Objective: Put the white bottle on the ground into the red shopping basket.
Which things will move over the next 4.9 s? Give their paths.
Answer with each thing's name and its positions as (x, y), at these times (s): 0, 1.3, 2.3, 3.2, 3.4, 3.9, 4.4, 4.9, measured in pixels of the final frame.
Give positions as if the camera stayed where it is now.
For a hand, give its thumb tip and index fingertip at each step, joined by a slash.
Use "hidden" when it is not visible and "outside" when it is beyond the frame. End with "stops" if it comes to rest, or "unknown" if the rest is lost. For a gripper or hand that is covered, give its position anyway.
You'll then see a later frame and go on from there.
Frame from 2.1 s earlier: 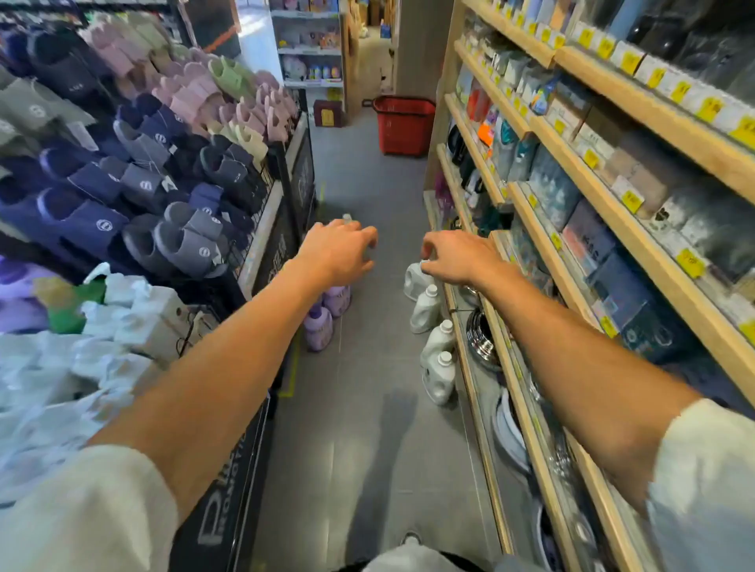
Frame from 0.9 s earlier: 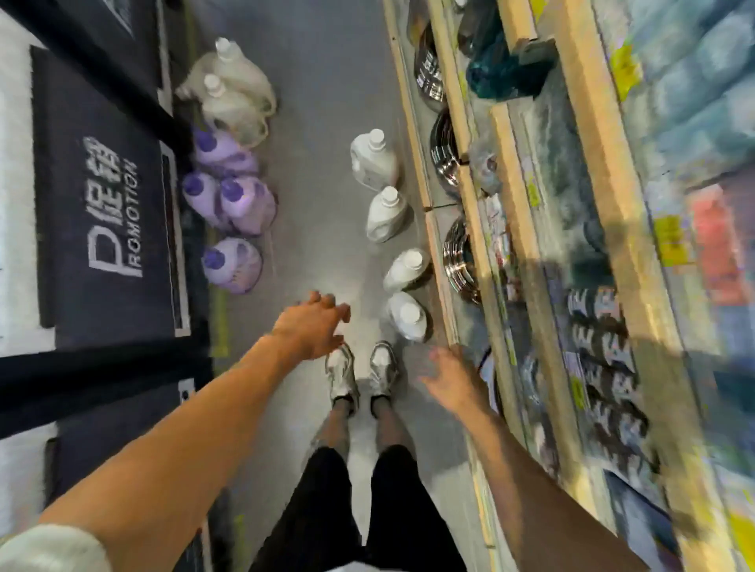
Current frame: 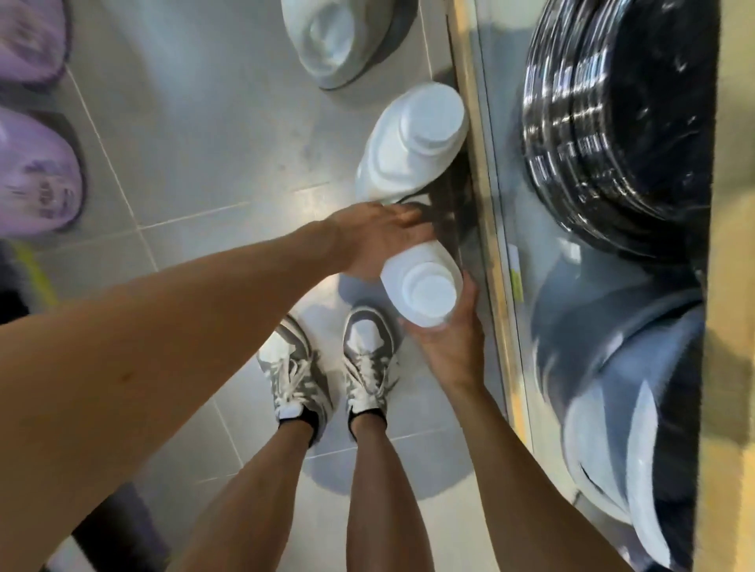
white detergent bottle: (421, 282) hidden hidden hidden hidden outside outside outside

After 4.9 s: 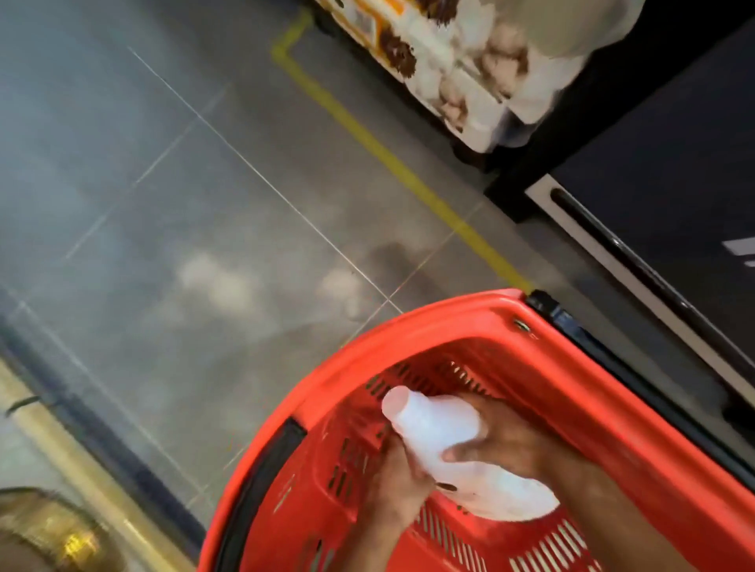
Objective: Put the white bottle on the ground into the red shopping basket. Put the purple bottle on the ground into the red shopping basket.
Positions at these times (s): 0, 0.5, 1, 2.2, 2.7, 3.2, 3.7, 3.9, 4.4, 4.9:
white detergent bottle: (462, 454) (443, 434) (463, 452) stops
left hand: (436, 481)/(417, 435) (409, 473)/(419, 423) unknown
right hand: (442, 468)/(444, 404) (469, 488)/(467, 425) unknown

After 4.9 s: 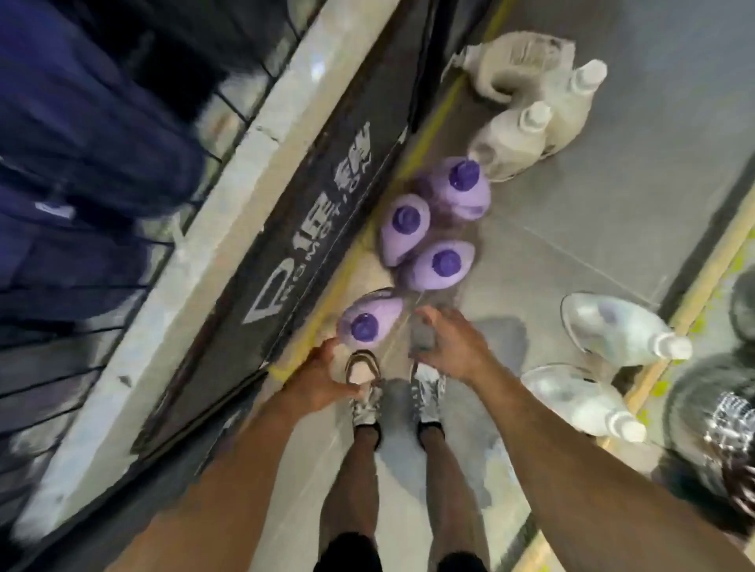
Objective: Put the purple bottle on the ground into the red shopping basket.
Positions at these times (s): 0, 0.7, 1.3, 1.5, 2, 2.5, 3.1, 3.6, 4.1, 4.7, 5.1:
purple detergent bottle: (369, 321) (375, 324) (422, 355) hidden hidden hidden hidden hidden hidden hidden outside
left hand: (368, 393)/(335, 340) (372, 344)/(356, 308) (396, 557)/(320, 331) unknown
right hand: (409, 362)/(415, 316) (389, 342)/(385, 300) (515, 538)/(475, 306) unknown

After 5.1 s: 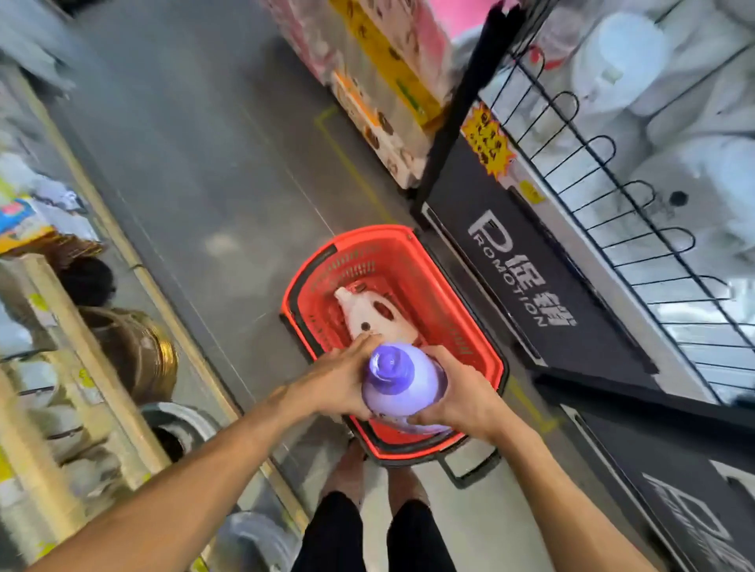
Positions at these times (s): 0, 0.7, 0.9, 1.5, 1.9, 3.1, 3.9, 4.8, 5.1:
purple detergent bottle: (402, 384) (401, 364) (397, 360) (399, 367) (399, 367) hidden hidden hidden hidden
left hand: (371, 415)/(391, 344) (380, 366)/(390, 343) (385, 360)/(378, 337) (393, 346)/(390, 323) (415, 374)/(416, 333) outside outside outside outside
right hand: (409, 420)/(415, 356) (402, 372)/(408, 346) (404, 357)/(411, 340) (423, 364)/(428, 343) (476, 373)/(490, 345) outside outside outside outside

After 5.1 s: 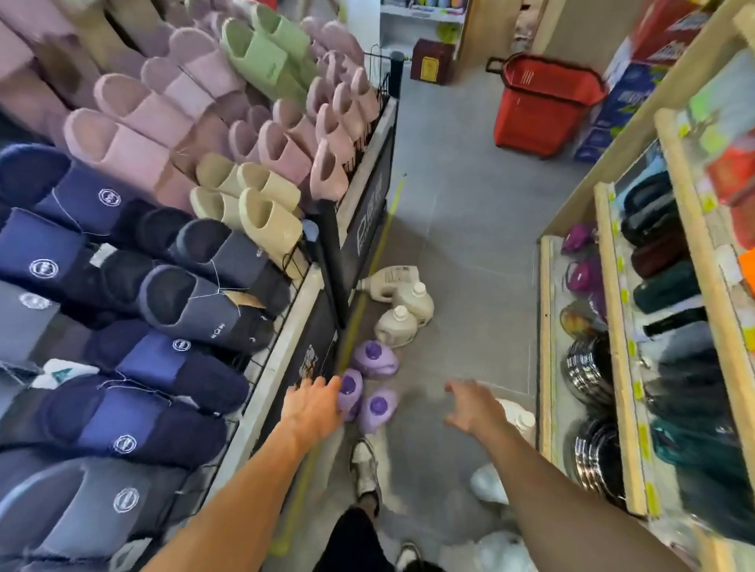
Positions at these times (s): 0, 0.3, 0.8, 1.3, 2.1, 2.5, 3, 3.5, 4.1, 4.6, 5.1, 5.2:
purple detergent bottle: (377, 409) (377, 409) (377, 409) (383, 412) (404, 338) (387, 290) (301, 291) (185, 379) outside hidden hidden hidden
left hand: (341, 409)/(334, 388) (345, 397)/(339, 378) (381, 435)/(365, 408) (383, 418)/(369, 400) (387, 352)/(384, 311) (369, 312)/(369, 240) (284, 317)/(253, 239) (190, 420)/(115, 378) outside unknown
right hand: (441, 414)/(444, 389) (416, 393)/(422, 375) (398, 405)/(395, 382) (395, 420)/(389, 396) (418, 336)/(408, 306) (409, 299)/(405, 258) (310, 286)/(296, 249) (193, 374)/(145, 342) outside unknown

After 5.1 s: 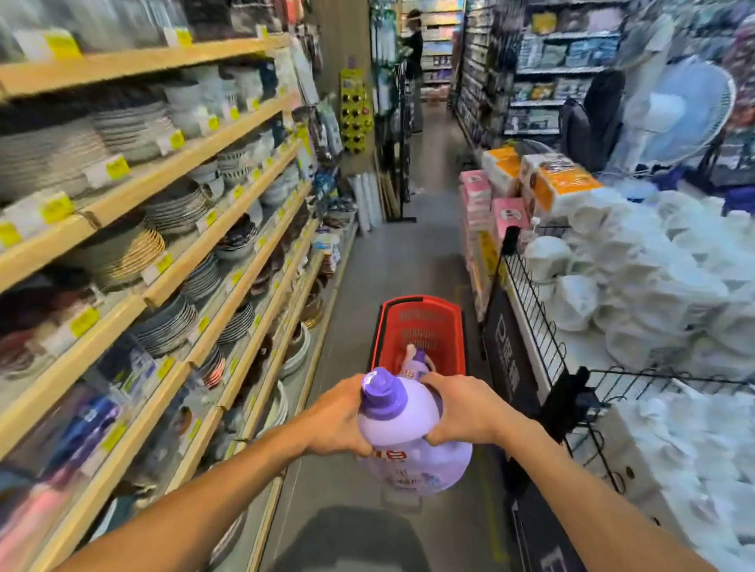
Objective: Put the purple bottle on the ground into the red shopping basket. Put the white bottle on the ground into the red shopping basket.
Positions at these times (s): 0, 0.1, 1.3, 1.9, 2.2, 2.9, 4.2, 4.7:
purple detergent bottle: (410, 433) (399, 411) (352, 246) (386, 237) (396, 237) (414, 298) stops
left hand: (370, 445)/(388, 393) (360, 421)/(374, 373) (341, 256)/(349, 235) (372, 242)/(392, 235) (383, 241)/(409, 237) (408, 291)/(426, 301) (437, 273)/(449, 276) (448, 259)/(465, 262)
right hand: (424, 438)/(415, 387) (408, 409)/(398, 366) (356, 246)/(361, 236) (390, 243)/(402, 239) (390, 239)/(412, 244) (407, 295)/(423, 308) (441, 284)/(455, 286) (426, 286)/(442, 292)

